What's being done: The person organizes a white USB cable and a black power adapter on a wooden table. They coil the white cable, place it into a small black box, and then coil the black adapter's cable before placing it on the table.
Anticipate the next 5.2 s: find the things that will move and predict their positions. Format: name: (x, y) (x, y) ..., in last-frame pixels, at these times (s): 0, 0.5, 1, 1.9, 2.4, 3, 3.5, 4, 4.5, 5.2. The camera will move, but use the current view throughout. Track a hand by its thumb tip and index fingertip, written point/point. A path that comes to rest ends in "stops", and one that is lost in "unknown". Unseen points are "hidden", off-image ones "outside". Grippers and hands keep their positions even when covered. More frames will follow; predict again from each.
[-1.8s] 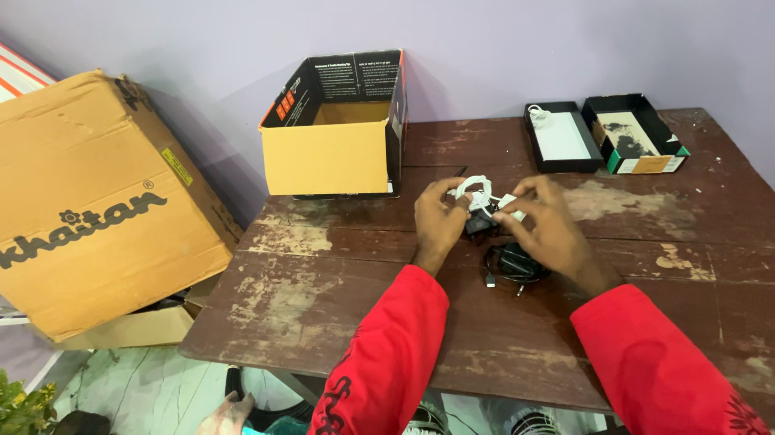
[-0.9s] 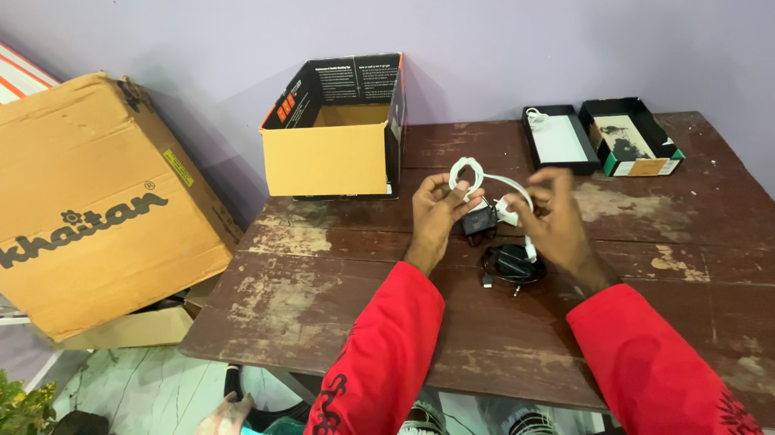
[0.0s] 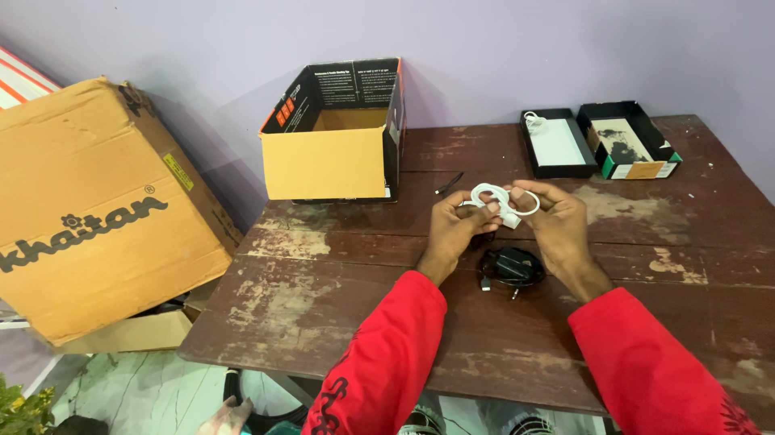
white USB cable: (492, 199) (488, 199) (496, 198) (491, 203) (486, 206) (464, 189) (477, 209) (478, 206) (493, 210) (495, 205)
left hand: (493, 206)/(490, 200) (490, 204)/(483, 193) (491, 208)/(489, 192) (481, 216)/(487, 191) (475, 210)/(480, 194) (450, 188)/(452, 187) (473, 210)/(472, 204) (480, 206)/(486, 185) (500, 221)/(498, 188) (501, 220)/(501, 177)
right hand: (517, 195)/(516, 184) (500, 216)/(501, 194) (505, 199)/(514, 181) (499, 223)/(491, 206) (504, 214)/(501, 202) (522, 199)/(532, 191) (539, 192)/(545, 185) (530, 197)/(531, 189) (516, 205)/(512, 199) (524, 204)/(519, 191)

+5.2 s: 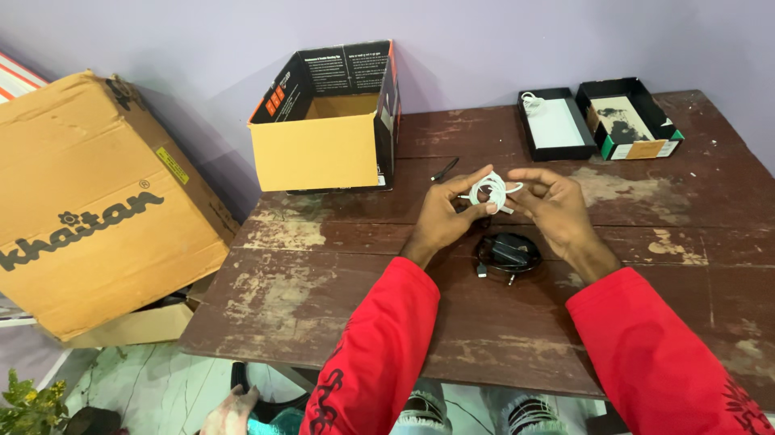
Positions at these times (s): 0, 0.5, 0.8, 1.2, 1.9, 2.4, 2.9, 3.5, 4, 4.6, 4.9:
white USB cable: (488, 193) (495, 191) (492, 186) (496, 186) (490, 186) (478, 187) (466, 183) (472, 186) (472, 197) (462, 212) (463, 212)
left hand: (494, 209)/(493, 165) (496, 219)/(495, 165) (493, 210)/(488, 162) (497, 211)/(492, 161) (489, 205)/(481, 165) (472, 186)/(468, 170) (455, 179)/(453, 169) (464, 188)/(460, 171) (474, 208)/(475, 179) (446, 170)/(472, 201) (455, 173)/(468, 204)
right hand: (518, 192)/(512, 179) (517, 191)/(516, 179) (513, 190)/(504, 181) (520, 192)/(507, 170) (493, 199)/(491, 184) (495, 200)/(496, 186) (488, 201)/(497, 192) (503, 198)/(507, 187) (495, 209)/(493, 197) (479, 220)/(478, 203) (476, 225)/(474, 211)

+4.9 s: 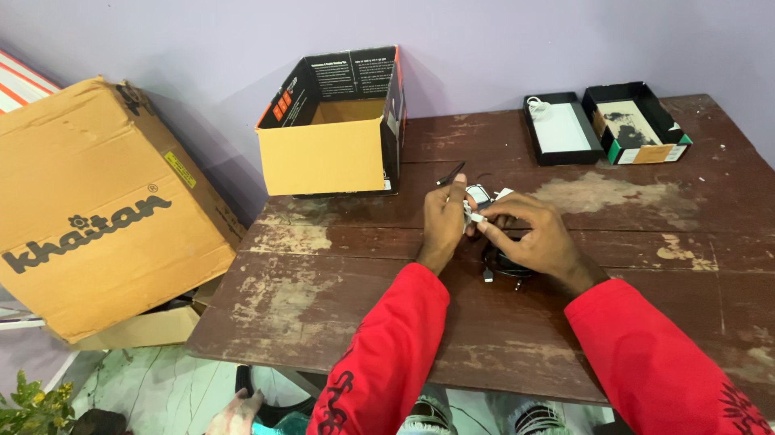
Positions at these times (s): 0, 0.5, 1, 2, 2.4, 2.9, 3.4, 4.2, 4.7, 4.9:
white USB cable: (469, 214) (462, 209) (469, 212) (482, 216) (482, 206) (478, 218) (479, 204) (492, 203) (503, 197) (502, 200)
left hand: (461, 175)/(473, 205) (446, 171)/(467, 196) (458, 177)/(474, 197) (483, 191)/(502, 205) (479, 186)/(489, 206) (468, 181)/(481, 199) (496, 198)/(482, 172) (486, 195)/(495, 184) (493, 206)/(495, 183) (495, 207)/(495, 185)
right hand: (482, 227)/(480, 213) (487, 221)/(487, 214) (487, 228)/(487, 220) (494, 215)/(491, 204) (497, 215)/(499, 205) (493, 222)/(495, 211) (496, 211)/(492, 194) (504, 205)/(500, 185) (510, 199)/(509, 177) (509, 199)/(507, 181)

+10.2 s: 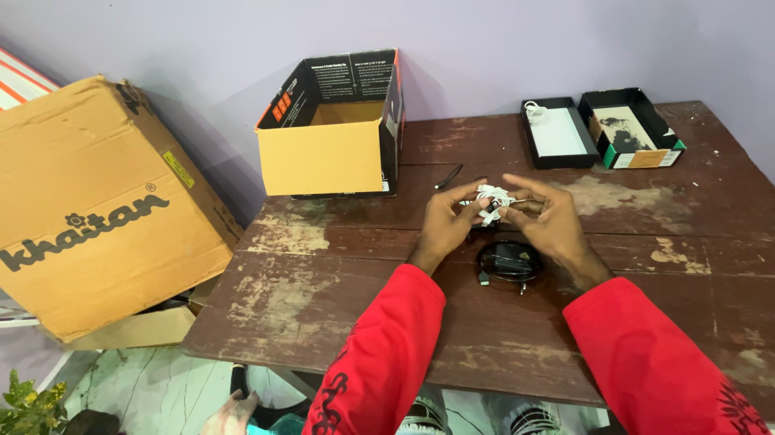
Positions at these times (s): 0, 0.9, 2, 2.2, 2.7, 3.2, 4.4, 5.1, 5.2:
right hand: (504, 214)/(504, 179) (508, 203)/(501, 182) (499, 206)/(498, 180) (504, 199)/(505, 186) (501, 198)/(505, 193) (502, 199)/(498, 180) (506, 197)/(507, 191) (511, 190)/(502, 185) (511, 191)/(501, 186)

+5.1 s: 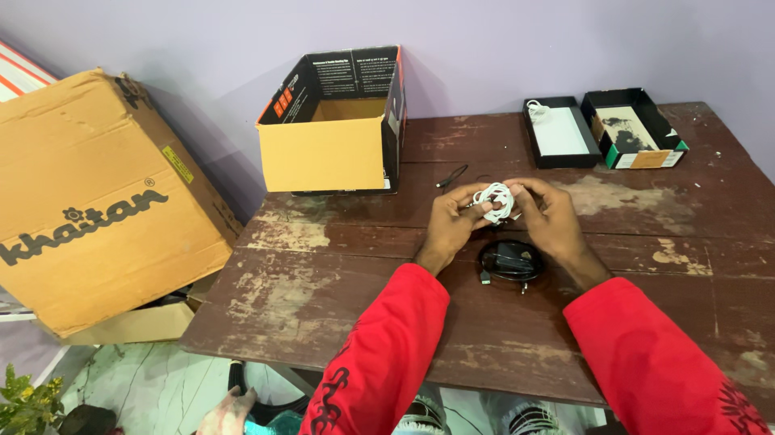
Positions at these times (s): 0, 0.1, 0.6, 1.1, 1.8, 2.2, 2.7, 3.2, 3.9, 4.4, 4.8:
left hand: (489, 205)/(491, 187) (487, 201)/(492, 185) (484, 200)/(481, 185) (481, 195)/(484, 180) (489, 200)/(489, 181) (490, 205)/(485, 173) (472, 192)/(472, 182) (476, 194)/(479, 184) (483, 201)/(484, 185) (485, 208)/(488, 194) (480, 203)/(483, 191)
right hand: (513, 189)/(504, 184) (513, 190)/(503, 186) (503, 202)/(498, 188) (507, 200)/(499, 189) (517, 190)/(507, 186) (515, 191)/(507, 175) (509, 193)/(513, 186) (506, 206)/(505, 177) (509, 198)/(503, 181) (515, 191)/(510, 169) (510, 195)/(508, 174)

